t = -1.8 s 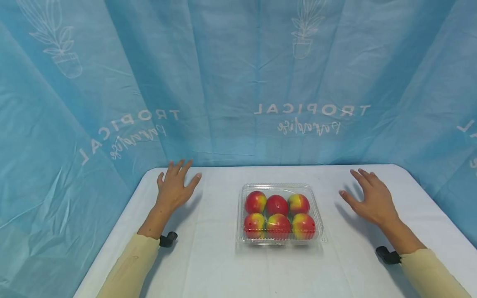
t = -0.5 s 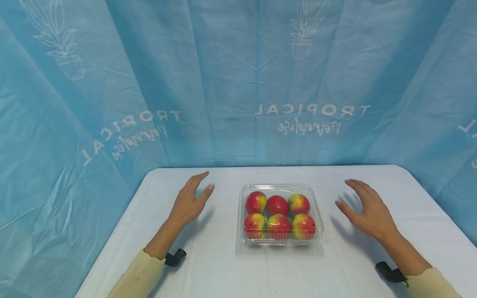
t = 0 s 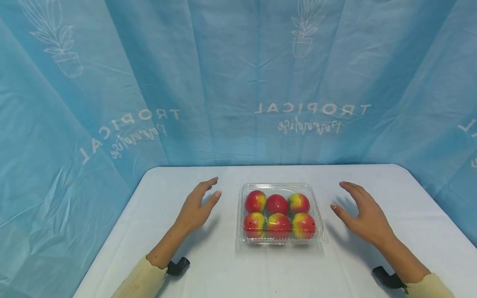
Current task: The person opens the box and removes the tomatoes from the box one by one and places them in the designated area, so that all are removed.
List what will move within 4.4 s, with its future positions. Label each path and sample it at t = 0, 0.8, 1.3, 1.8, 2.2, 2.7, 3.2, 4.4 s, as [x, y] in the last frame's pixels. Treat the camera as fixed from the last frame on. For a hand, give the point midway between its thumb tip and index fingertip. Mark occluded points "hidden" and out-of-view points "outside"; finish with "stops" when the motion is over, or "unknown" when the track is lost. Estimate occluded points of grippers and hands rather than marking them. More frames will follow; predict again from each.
left hand: [215, 185] [226, 198] [233, 205] stops
right hand: [329, 195] [323, 206] [317, 210] [313, 219] stops

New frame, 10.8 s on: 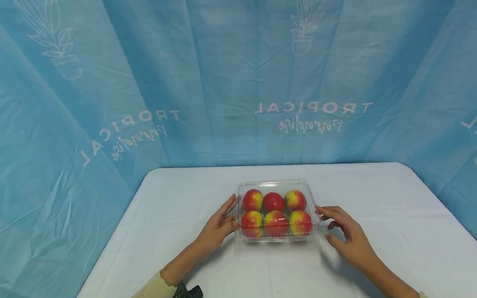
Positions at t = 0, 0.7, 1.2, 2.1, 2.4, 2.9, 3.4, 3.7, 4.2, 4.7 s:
left hand: [232, 207] [233, 209] [232, 211] [234, 220] [236, 222] [238, 221] [237, 221] [234, 219] [232, 214] [233, 215]

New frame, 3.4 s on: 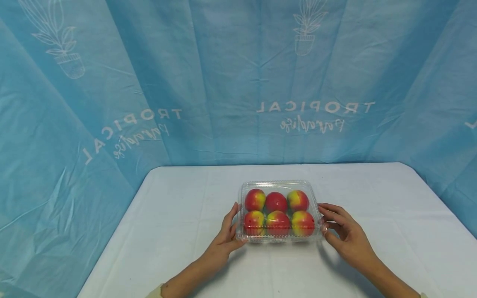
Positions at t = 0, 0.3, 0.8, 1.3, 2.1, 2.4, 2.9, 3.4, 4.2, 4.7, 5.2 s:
left hand: [238, 220] [235, 218] [234, 213] [234, 214] [235, 214] [234, 212] [231, 204] [229, 195] [230, 182] [229, 175] [232, 171]
right hand: [313, 218] [313, 218] [314, 218] [314, 217] [316, 217] [321, 212] [318, 210] [318, 199] [316, 182] [311, 175] [306, 171]

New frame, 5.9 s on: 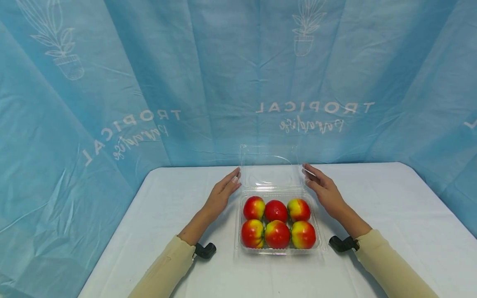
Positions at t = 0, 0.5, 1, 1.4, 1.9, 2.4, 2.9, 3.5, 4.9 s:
left hand: [233, 174] [233, 176] [234, 177] [234, 178] [234, 179] [232, 179] [230, 181] [231, 189] [237, 205]
right hand: [299, 172] [298, 174] [298, 176] [298, 177] [298, 178] [300, 179] [303, 184] [303, 192] [291, 207]

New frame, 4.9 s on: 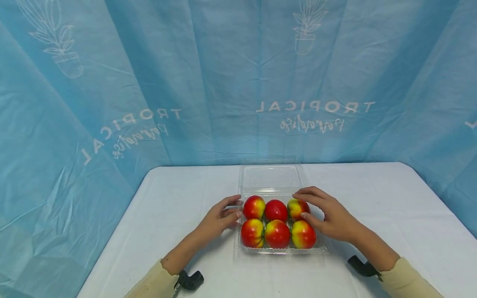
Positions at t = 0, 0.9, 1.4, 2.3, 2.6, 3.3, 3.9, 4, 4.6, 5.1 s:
red and yellow tomato: [298, 209] [298, 209] [299, 209] [300, 209] [300, 208] [300, 207] [302, 204] [303, 203] [308, 200] [315, 199]
right hand: [291, 207] [292, 214] [290, 215] [292, 211] [293, 209] [293, 207] [296, 204] [297, 203] [303, 202] [310, 201]

